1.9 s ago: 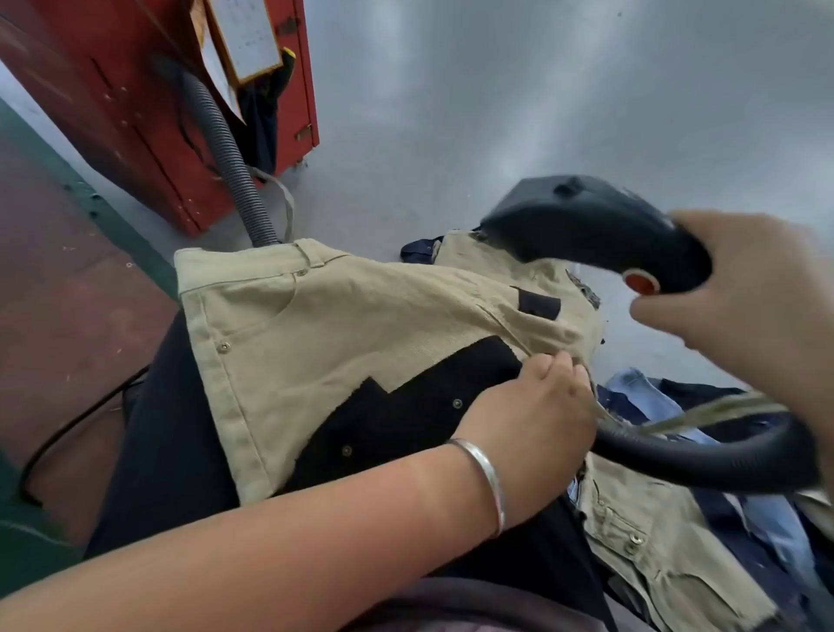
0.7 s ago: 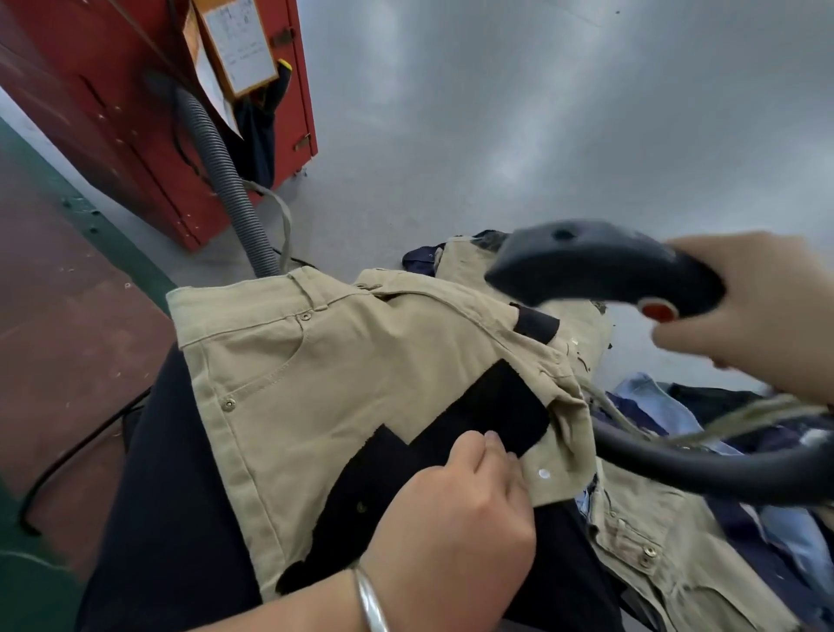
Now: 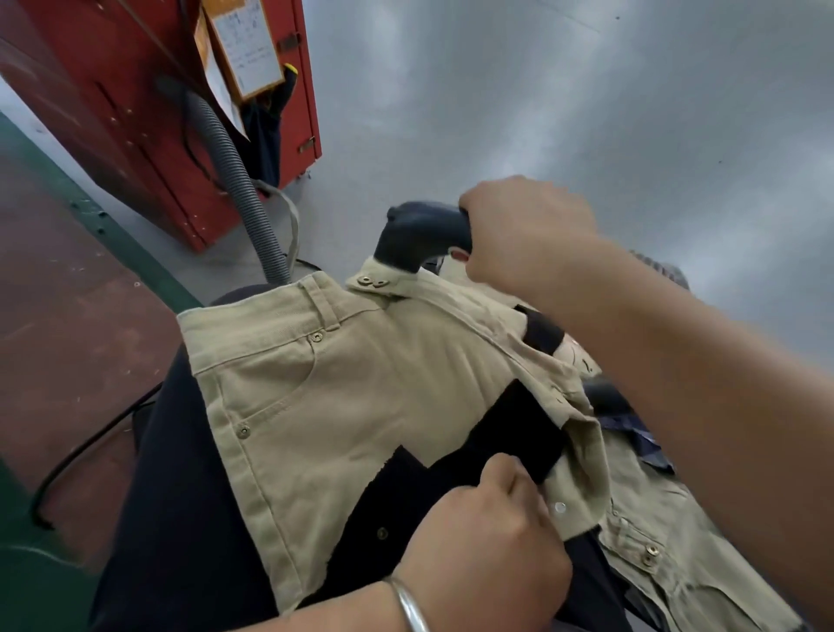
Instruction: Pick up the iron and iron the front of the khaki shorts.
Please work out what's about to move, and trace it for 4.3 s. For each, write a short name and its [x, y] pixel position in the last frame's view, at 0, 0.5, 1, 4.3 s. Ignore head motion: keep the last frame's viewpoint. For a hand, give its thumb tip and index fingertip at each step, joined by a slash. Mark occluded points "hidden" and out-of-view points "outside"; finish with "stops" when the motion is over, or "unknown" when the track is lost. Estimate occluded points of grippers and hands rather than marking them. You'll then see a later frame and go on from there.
black handheld iron with hose: [430, 231] [647, 363] [518, 288] [788, 142]
khaki shorts with black trim: [391, 424] [398, 419] [396, 421] [496, 360]
left hand: [508, 517]/[501, 535] [510, 501]/[512, 528] [497, 535]/[506, 538] [387, 337]/[396, 343]
right hand: [467, 246]/[463, 227] [704, 441]/[702, 406] [555, 332]/[565, 316] [789, 292]/[784, 229]

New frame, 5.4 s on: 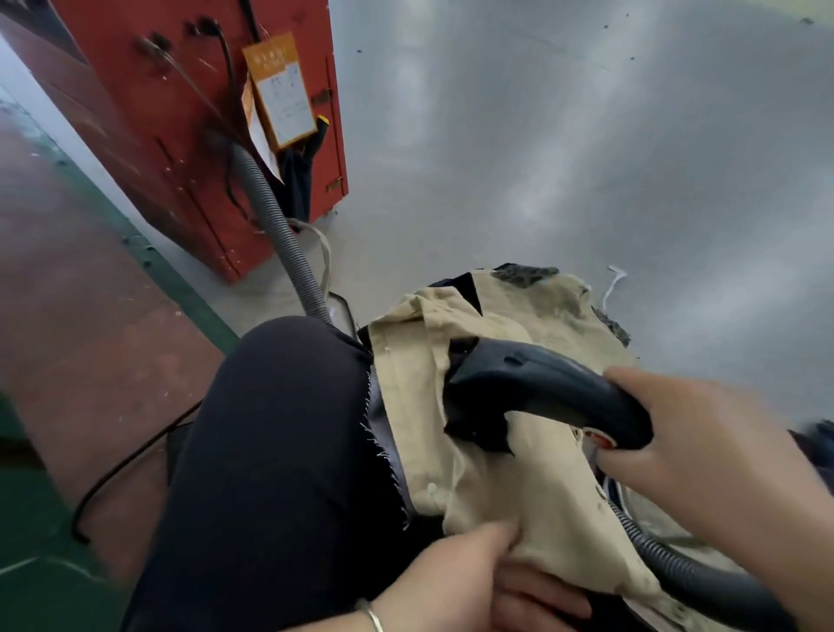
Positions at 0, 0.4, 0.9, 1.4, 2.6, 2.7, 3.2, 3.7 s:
black handheld iron with hose: [545, 384] [554, 382] [541, 254] [527, 355] [497, 238] [513, 270] [436, 297] [564, 357]
khaki shorts with black trim: [502, 463] [508, 447] [497, 428] [488, 431] [480, 422] stops
left hand: [502, 507]/[566, 599] [456, 470]/[471, 436] [475, 456]/[485, 459] [498, 484]/[500, 479] [494, 495]/[504, 485] [488, 488]/[503, 487] [502, 526]/[509, 490] [491, 486]/[506, 481]
right hand: [588, 448]/[613, 428] [584, 430]/[609, 416] [567, 296]/[577, 284] [571, 397]/[585, 381] [550, 281]/[544, 266] [575, 315]/[575, 299] [484, 303]/[475, 290] [610, 415]/[590, 379]

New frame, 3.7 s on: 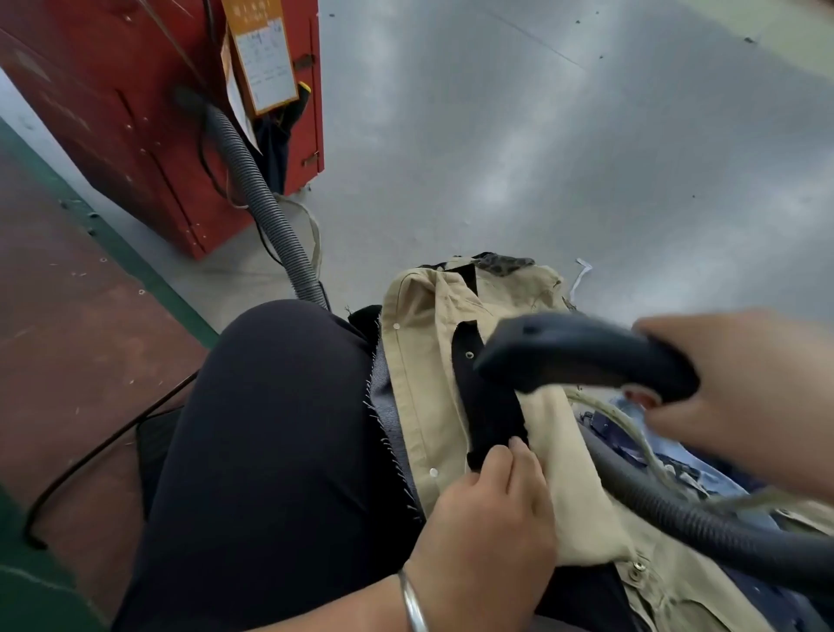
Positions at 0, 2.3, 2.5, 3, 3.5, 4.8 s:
black handheld iron with hose: [586, 352] hidden [664, 358] [588, 382] [620, 249] [594, 357]
khaki shorts with black trim: [489, 417] hidden [531, 426] [525, 434] [516, 434] [519, 442]

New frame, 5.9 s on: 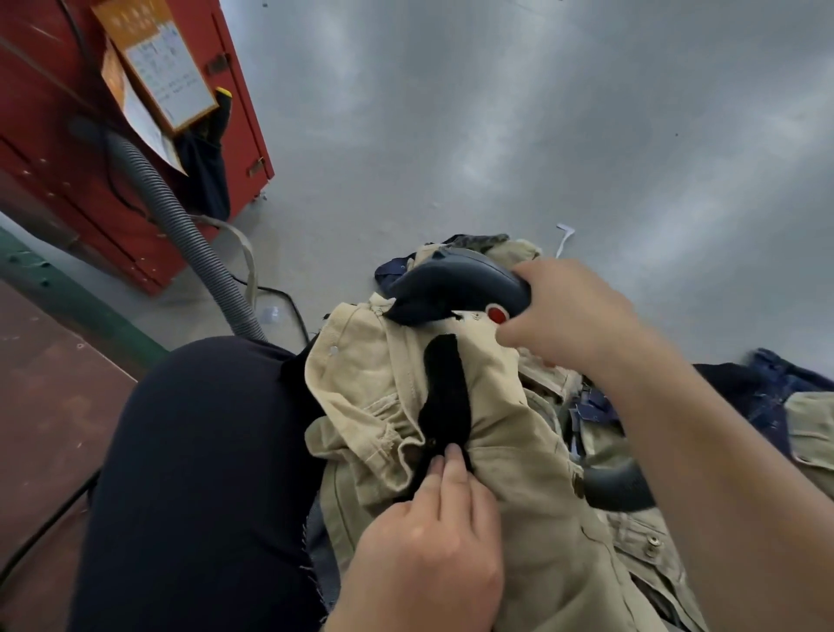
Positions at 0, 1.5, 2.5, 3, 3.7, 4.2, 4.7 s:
black handheld iron with hose: [463, 281] [620, 251] [487, 345] [483, 260] [475, 226] [519, 367] [525, 240]
khaki shorts with black trim: [476, 450] [483, 456] [438, 451] [428, 448] [446, 444] [450, 456] [458, 445]
left hand: [463, 534]/[459, 509] [459, 431]/[440, 409] [496, 493]/[471, 453] [512, 460]/[499, 384] [491, 468]/[469, 418] [487, 481]/[489, 449] [481, 479]/[467, 466]
right hand: [497, 322]/[503, 309] [665, 342]/[659, 296] [536, 391]/[545, 373] [532, 326]/[540, 303] [506, 264]/[522, 245] [570, 437]/[564, 387] [555, 301]/[572, 283]

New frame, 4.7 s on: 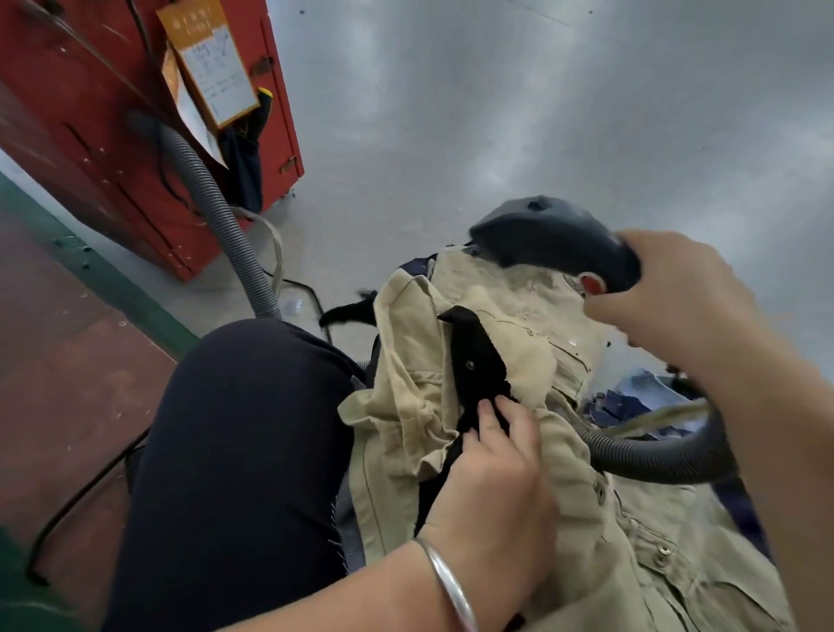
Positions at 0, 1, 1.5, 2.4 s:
black handheld iron with hose: [554, 237] [583, 250] [540, 264] [651, 299]
khaki shorts with black trim: [480, 430] [489, 414] [503, 417] [513, 434]
left hand: [503, 460]/[487, 452] [489, 453]/[484, 466] [499, 442]/[486, 456] [423, 464]/[435, 493]
right hand: [581, 296]/[598, 280] [605, 309]/[612, 281] [559, 307]/[562, 295] [624, 368]/[658, 344]

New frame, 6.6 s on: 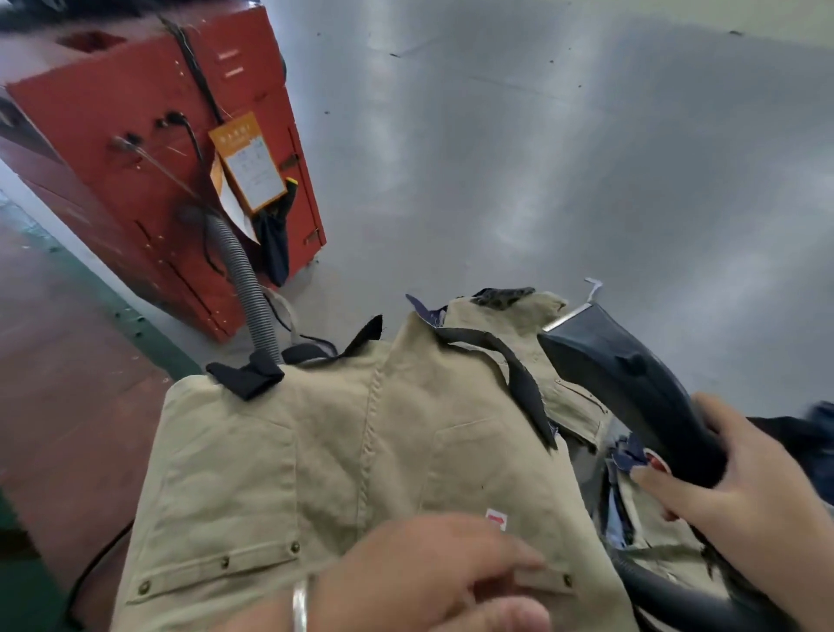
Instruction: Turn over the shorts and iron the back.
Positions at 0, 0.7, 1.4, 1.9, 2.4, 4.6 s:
black handheld iron with hose: [632, 384] [501, 384] [488, 352] [563, 341] [667, 373] hidden
khaki shorts with black trim: [371, 482] [355, 498] [336, 499] [373, 477] [364, 472] hidden
left hand: [547, 564]/[553, 510] [169, 498]/[141, 468] [533, 602]/[488, 499] [467, 538]/[464, 527] [585, 554]/[520, 480] unknown
right hand: [628, 479]/[652, 443] [502, 464]/[531, 412] [491, 429]/[514, 383] [560, 410]/[594, 395] [656, 459]/[694, 430] unknown

